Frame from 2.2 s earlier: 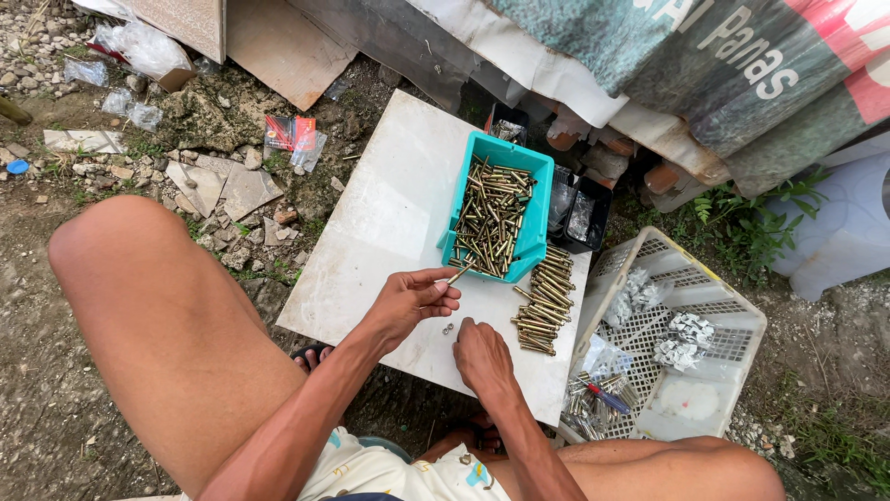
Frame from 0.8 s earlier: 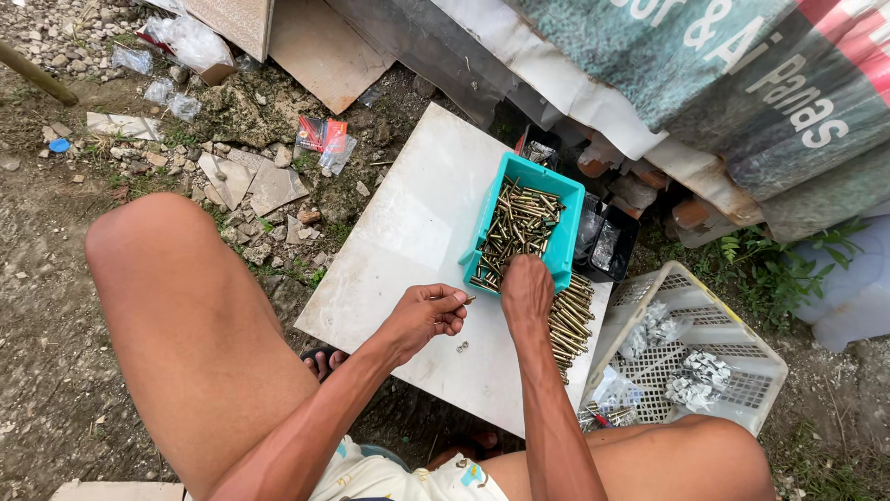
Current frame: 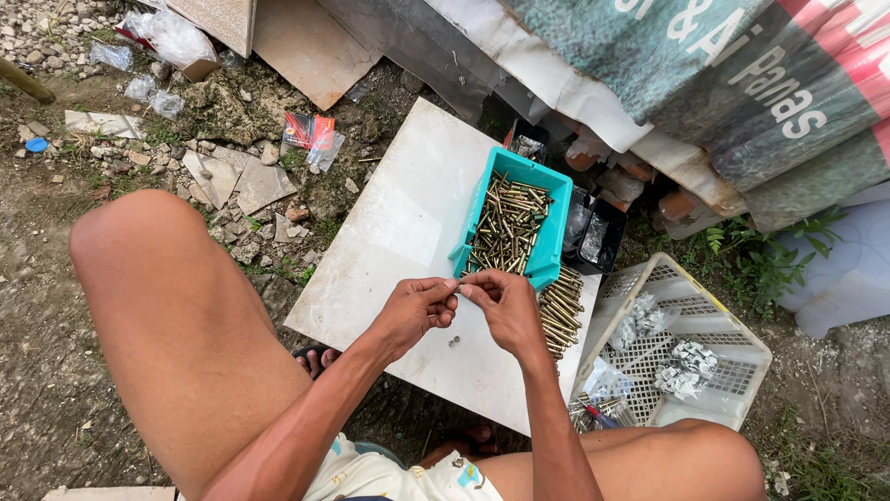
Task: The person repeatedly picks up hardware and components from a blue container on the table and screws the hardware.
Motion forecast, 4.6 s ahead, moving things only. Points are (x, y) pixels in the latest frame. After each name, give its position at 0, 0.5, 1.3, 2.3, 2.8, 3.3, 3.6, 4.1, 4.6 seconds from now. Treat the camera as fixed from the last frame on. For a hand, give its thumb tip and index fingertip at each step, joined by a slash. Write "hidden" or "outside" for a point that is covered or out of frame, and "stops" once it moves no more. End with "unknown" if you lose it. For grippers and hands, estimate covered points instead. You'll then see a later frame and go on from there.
brass-colored anchor bolt: (453, 289) (457, 294) (454, 299) (454, 301) (456, 305) (461, 310) (459, 304) (462, 312) (467, 312)
left hand: (454, 281)/(464, 291) (461, 287)/(462, 300) (456, 294)/(456, 298) (447, 294)/(452, 285) (452, 295)/(454, 288) (459, 300)/(460, 292) (455, 293)/(454, 285) (462, 301)/(460, 291) (463, 300)/(461, 290)
right hand: (459, 289)/(459, 282) (460, 283)/(460, 280) (458, 299)/(460, 287) (450, 309)/(448, 287) (452, 310)/(454, 287) (465, 296)/(455, 297) (461, 306)/(462, 301) (461, 316)/(466, 308) (457, 324)/(472, 307)

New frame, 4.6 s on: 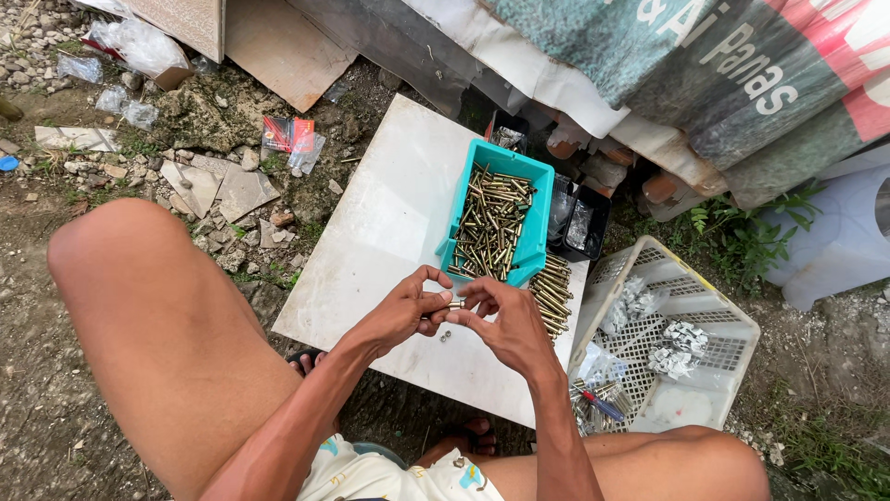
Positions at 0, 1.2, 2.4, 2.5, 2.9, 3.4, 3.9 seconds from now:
brass-colored anchor bolt: (455, 305) (487, 330) hidden hidden hidden hidden hidden
brass-colored anchor bolt: hidden hidden hidden hidden hidden (464, 280) (436, 281)
left hand: (450, 293)/(449, 283) (486, 323)/(487, 312) (468, 313)/(465, 296) (466, 311)/(462, 296) (442, 307)/(437, 288) (453, 288)/(448, 268) (429, 291)/(436, 292)
right hand: (445, 318)/(459, 300) (494, 322)/(494, 339) (572, 286)/(570, 286) (539, 278)/(538, 275) (487, 271)/(488, 266) (484, 278)/(478, 272) (467, 263)/(460, 265)

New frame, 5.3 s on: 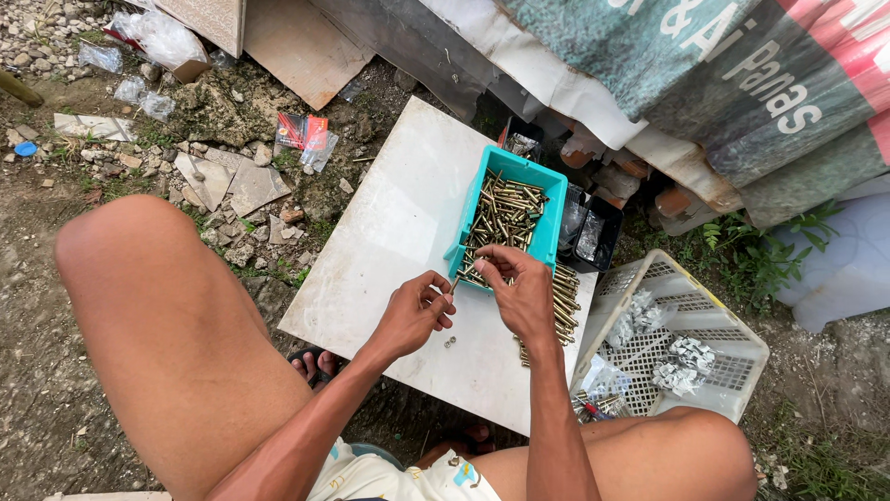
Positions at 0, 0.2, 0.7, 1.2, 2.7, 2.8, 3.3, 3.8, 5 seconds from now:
brass-colored anchor bolt: (453, 285) (454, 293) (462, 300) (462, 305) (459, 311) (456, 311) (463, 316) stops
small metal nut: (477, 259) (460, 277) (469, 279) (473, 286) (471, 305) (469, 309) (471, 315) hidden hidden
left hand: (448, 297)/(452, 298) (450, 304)/(453, 300) (457, 315)/(466, 306) (457, 322)/(467, 311) (463, 319)/(469, 307) (461, 319)/(468, 307) (455, 324)/(468, 314) stops
right hand: (474, 262)/(474, 251) (461, 282)/(460, 269) (465, 280)/(467, 272) (465, 291)/(476, 280) (470, 309)/(475, 295) (471, 314)/(471, 300) (471, 318)/(470, 309) (473, 302)/(482, 322) (472, 312)/(479, 333)

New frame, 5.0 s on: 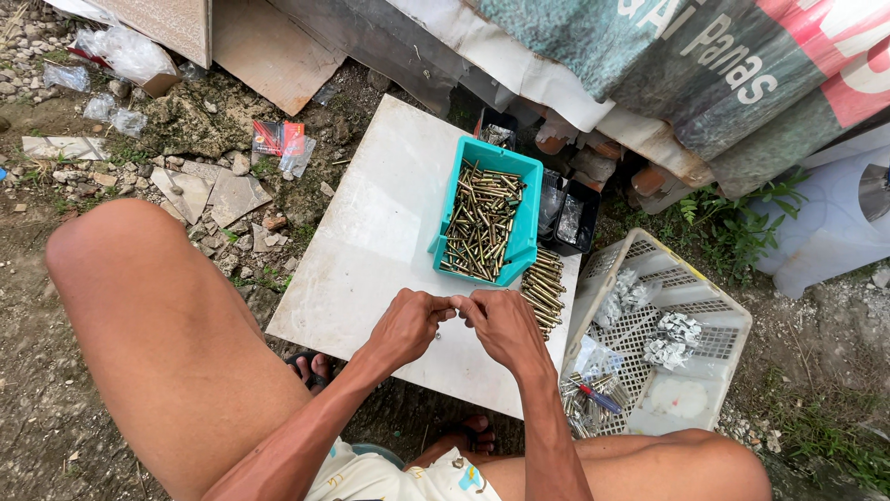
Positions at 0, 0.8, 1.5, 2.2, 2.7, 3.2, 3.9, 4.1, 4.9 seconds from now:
brass-colored anchor bolt: hidden hidden hidden hidden (552, 301) (469, 325) (462, 303) (446, 306) (447, 303)
left hand: (441, 314)/(458, 305) (452, 315)/(443, 310) (444, 308)/(436, 286) (423, 294)/(417, 282) (435, 300)/(430, 291) (467, 331)/(475, 324) (444, 308)/(451, 314) (441, 305)/(446, 318) (439, 305)/(443, 319)
right hand: (455, 297)/(464, 318) (463, 305)/(464, 320) (573, 306)/(573, 322) (594, 286)/(598, 288) (565, 307)/(568, 311) (472, 321)/(478, 320) (454, 308)/(453, 291) (448, 304)/(449, 308) (452, 295)/(445, 298)

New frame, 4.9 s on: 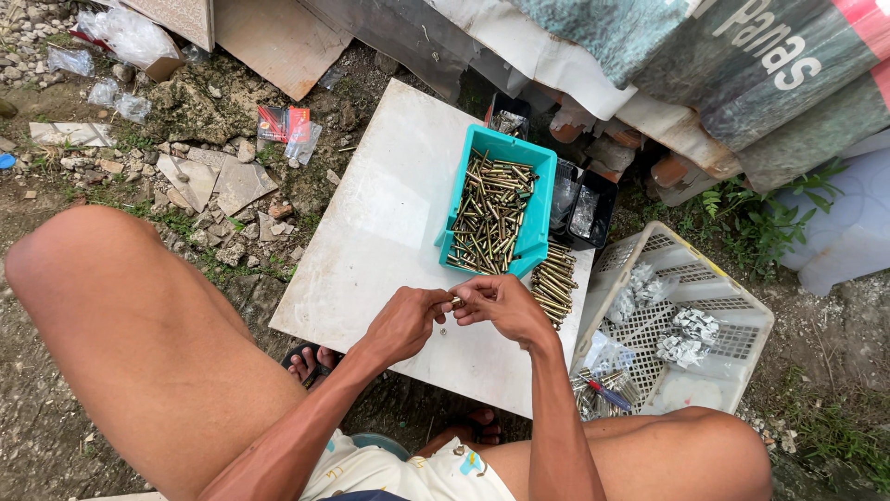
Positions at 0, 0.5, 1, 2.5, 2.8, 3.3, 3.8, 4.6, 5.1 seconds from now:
brass-colored anchor bolt: (453, 301) (446, 289) (440, 287) (431, 293) stops
left hand: (445, 302)/(449, 317) (443, 292)/(453, 295) (438, 290)/(446, 290) (430, 296)/(439, 296) stops
right hand: (458, 293)/(452, 295) (469, 240)/(462, 234) (479, 249)/(470, 225) (484, 242)/(475, 224) (486, 239)/(471, 228) (490, 231)/(476, 223) (477, 232)/(471, 222) (476, 237)/(477, 239) (473, 235)/(474, 238)

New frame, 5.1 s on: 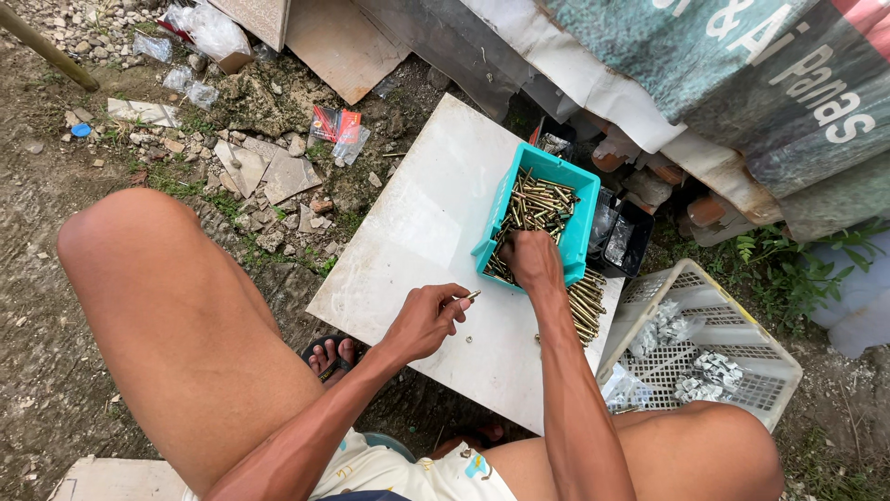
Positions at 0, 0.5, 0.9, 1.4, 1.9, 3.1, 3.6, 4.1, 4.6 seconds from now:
brass-colored anchor bolt: (466, 296) (477, 288) (478, 297) (485, 297) (486, 302) (493, 313) stops
small metal nut: hidden (487, 281) (485, 291) (493, 294) (495, 301) (503, 314) (499, 313) hidden hidden
left hand: (466, 300)/(473, 300) (475, 295)/(482, 291) (475, 304)/(482, 299) (487, 303)/(494, 290) (477, 305)/(490, 294) (474, 318)/(493, 308) (473, 318)/(494, 309) (475, 320)/(498, 311) (482, 321)/(501, 312)
right hand: (509, 249)/(509, 253) (493, 285)/(484, 279) (487, 298)/(479, 292) (517, 298)/(508, 284) (490, 308)/(487, 294) (502, 291)/(504, 323) (494, 318)/(498, 310) (493, 312)/(499, 322) (500, 318)/(503, 323)

